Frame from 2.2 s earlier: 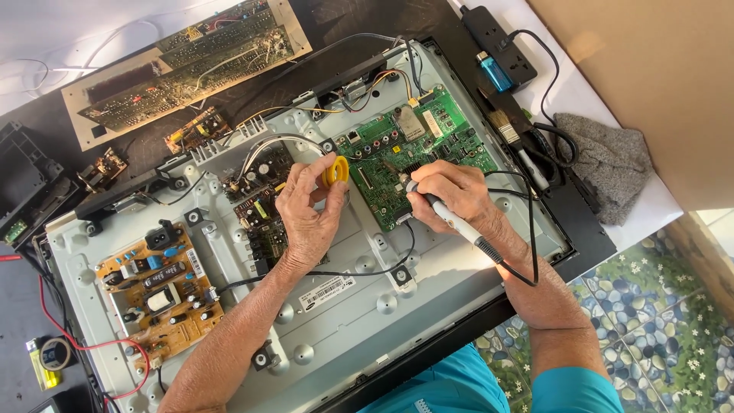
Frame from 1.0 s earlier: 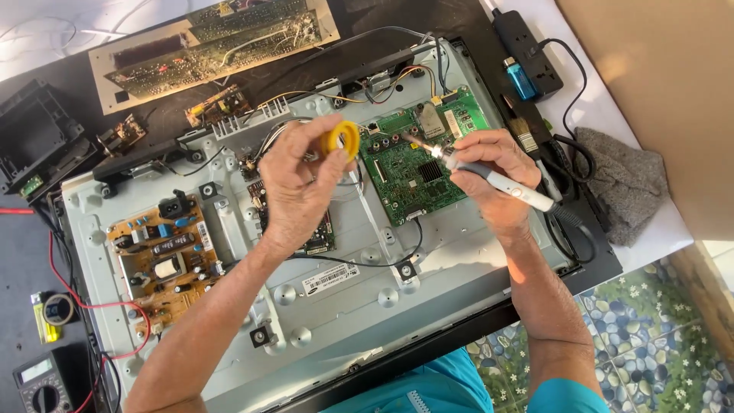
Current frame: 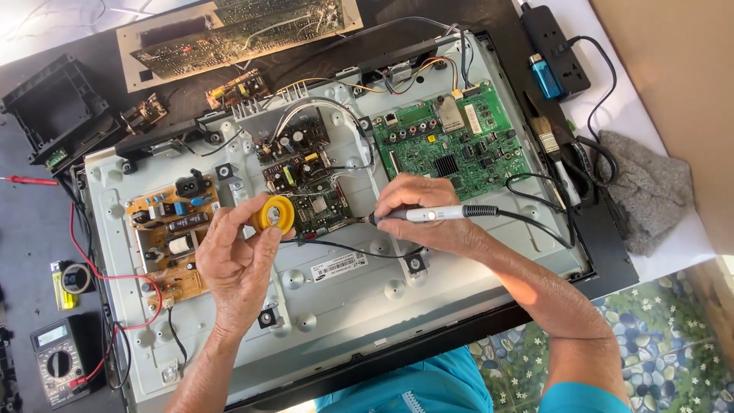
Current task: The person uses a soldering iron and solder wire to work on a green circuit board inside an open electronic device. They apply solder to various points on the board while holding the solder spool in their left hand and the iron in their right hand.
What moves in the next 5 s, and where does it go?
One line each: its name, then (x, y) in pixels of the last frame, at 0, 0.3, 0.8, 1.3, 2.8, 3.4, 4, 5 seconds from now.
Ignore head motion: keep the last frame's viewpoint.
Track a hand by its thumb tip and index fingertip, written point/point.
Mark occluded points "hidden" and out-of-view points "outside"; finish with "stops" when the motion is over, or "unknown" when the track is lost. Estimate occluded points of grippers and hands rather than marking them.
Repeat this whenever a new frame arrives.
white soldering iron: (417, 215) (436, 212) (545, 160) (507, 187) (488, 210) (488, 209) (490, 209) (498, 208)
yellow solder wire spool: (274, 215) (296, 219) (381, 209) (385, 218) (371, 228) (372, 229) (375, 229) (385, 234)
left hand: (273, 228)/(259, 198) (297, 235)/(282, 204) (383, 224)/(375, 195) (390, 228)/(383, 204) (376, 237)/(367, 215) (378, 239)/(368, 216) (381, 240)/(371, 216) (390, 244)/(384, 223)
right hand: (376, 224)/(379, 218) (397, 229)/(399, 216) (502, 161)/(500, 155) (470, 182)/(472, 174) (451, 204)/(459, 192) (452, 204)/(458, 194) (456, 202)/(462, 193) (463, 202)/(466, 193)

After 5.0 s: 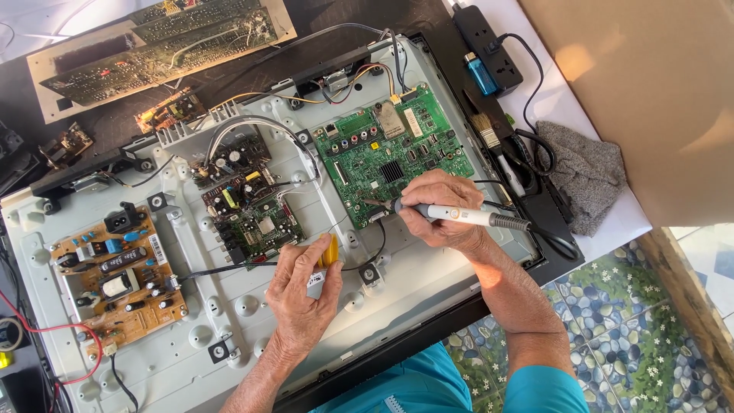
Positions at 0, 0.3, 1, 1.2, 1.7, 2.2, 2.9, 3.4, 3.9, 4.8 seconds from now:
white soldering iron: (435, 212) (430, 213) (433, 211) (435, 212) (435, 212) (434, 212) (441, 216) (442, 216) (443, 211) (459, 155)
yellow solder wire spool: (328, 250) (329, 251) (329, 251) (327, 251) (329, 249) (325, 252) (322, 254) (321, 257) (320, 255) (332, 217)
left hand: (335, 259)/(325, 239) (336, 260)/(326, 241) (335, 261)/(326, 242) (334, 260)/(324, 241) (334, 260)/(324, 240) (332, 261)/(320, 240) (329, 264)/(314, 240) (326, 265)/(315, 244) (322, 263)/(313, 243) (329, 227)/(327, 202)
right hand: (400, 209)/(404, 200) (397, 209)/(401, 201) (400, 206)/(404, 200) (400, 207)/(404, 200) (400, 208)/(404, 199) (399, 208)/(403, 201) (405, 209)/(408, 197) (405, 206)/(410, 195) (408, 205)/(411, 192) (420, 143)/(428, 138)

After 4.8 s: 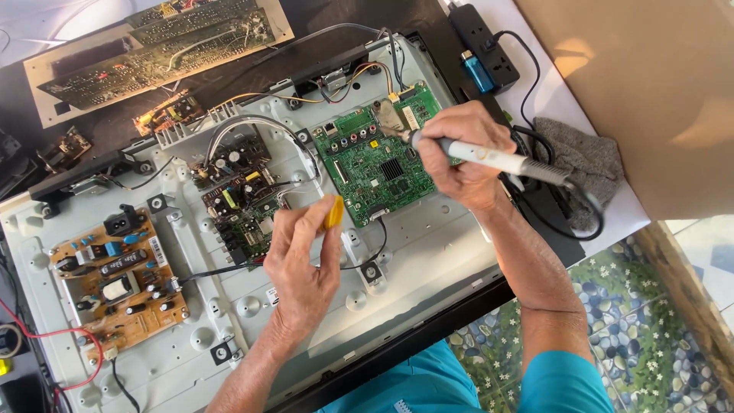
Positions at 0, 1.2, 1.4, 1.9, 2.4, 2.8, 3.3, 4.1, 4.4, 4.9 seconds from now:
white soldering iron: (458, 149) (431, 133) (429, 134) (428, 131) (422, 140) (422, 140) (408, 153) (396, 165) (396, 150) (391, 147)
yellow solder wire spool: (333, 213) (349, 172) (347, 171) (339, 169) (332, 181) (319, 199) (323, 200) (317, 194) stops
left hand: (330, 224)/(328, 198) (352, 181)/(354, 157) (351, 180)/(351, 156) (343, 179)/(342, 156) (334, 192)/(333, 168) (324, 210)/(321, 184) (326, 205)/(324, 181) (329, 213)/(329, 185) stops
right hand: (419, 138)/(427, 133) (396, 120)/(405, 125) (396, 119)/(405, 125) (395, 117)/(405, 124) (391, 127)/(397, 132) (387, 131)/(394, 137) (373, 145)/(380, 149) (364, 152)/(365, 150) (362, 142)/(363, 137) (361, 139)/(361, 136)

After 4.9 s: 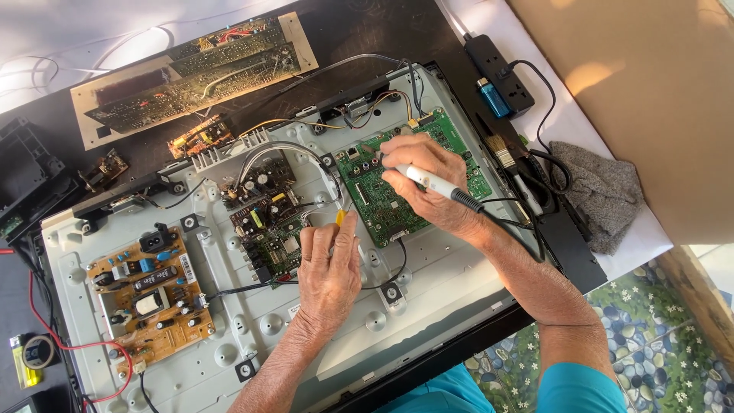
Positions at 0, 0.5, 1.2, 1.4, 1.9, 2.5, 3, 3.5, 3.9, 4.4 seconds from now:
white soldering iron: (415, 174) (436, 136) (418, 141) (417, 143) (444, 123) (441, 123) (443, 120) (440, 125) (449, 118) (440, 126)
yellow solder wire spool: (339, 218) (343, 216) (343, 218) (344, 219) (335, 224) (330, 189) stops
left hand: (350, 238)/(351, 213) (352, 237)/(354, 213) (352, 239)/(356, 214) (355, 240)/(357, 216) (336, 234)/(331, 211) (331, 200)/(332, 173) (336, 194)/(335, 170) (336, 196)/(335, 172) (334, 194)/(334, 170) (328, 195)/(328, 171)
right hand: (386, 167)/(387, 164) (402, 137)/(400, 132) (381, 142)/(389, 130) (380, 143)/(391, 130) (407, 125)/(411, 116) (406, 125)/(410, 121) (409, 122)/(413, 120) (407, 126)/(411, 124) (416, 122)/(417, 120) (404, 127)/(408, 122)

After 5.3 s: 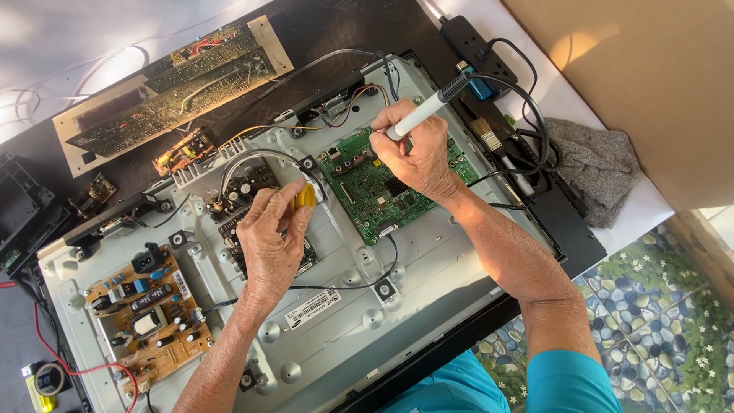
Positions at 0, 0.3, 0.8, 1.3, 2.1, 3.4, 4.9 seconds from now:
yellow solder wire spool: (304, 196) (304, 196) (304, 196) (301, 197) (290, 201) (285, 207) (282, 201)
left hand: (307, 206)/(302, 182) (307, 205)/(302, 182) (308, 206)/(301, 181) (306, 205)/(298, 182) (297, 206)/(288, 184) (281, 210)/(277, 188) (277, 205)/(272, 182)

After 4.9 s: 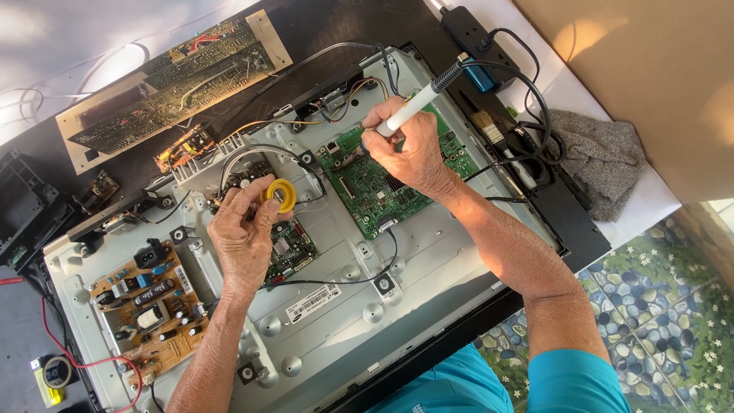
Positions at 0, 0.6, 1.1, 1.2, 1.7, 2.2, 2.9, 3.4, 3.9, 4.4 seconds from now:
white soldering iron: (396, 122) (417, 112) stops
yellow solder wire spool: (280, 196) (291, 194) (304, 182) (303, 183) stops
left hand: (275, 199)/(270, 176) (288, 198)/(284, 175) (300, 188)/(295, 164) (299, 187)/(295, 163) (300, 189)/(296, 166) (298, 191)/(291, 168) stops
right hand: (368, 130)/(371, 125) (382, 113)/(385, 111) stops

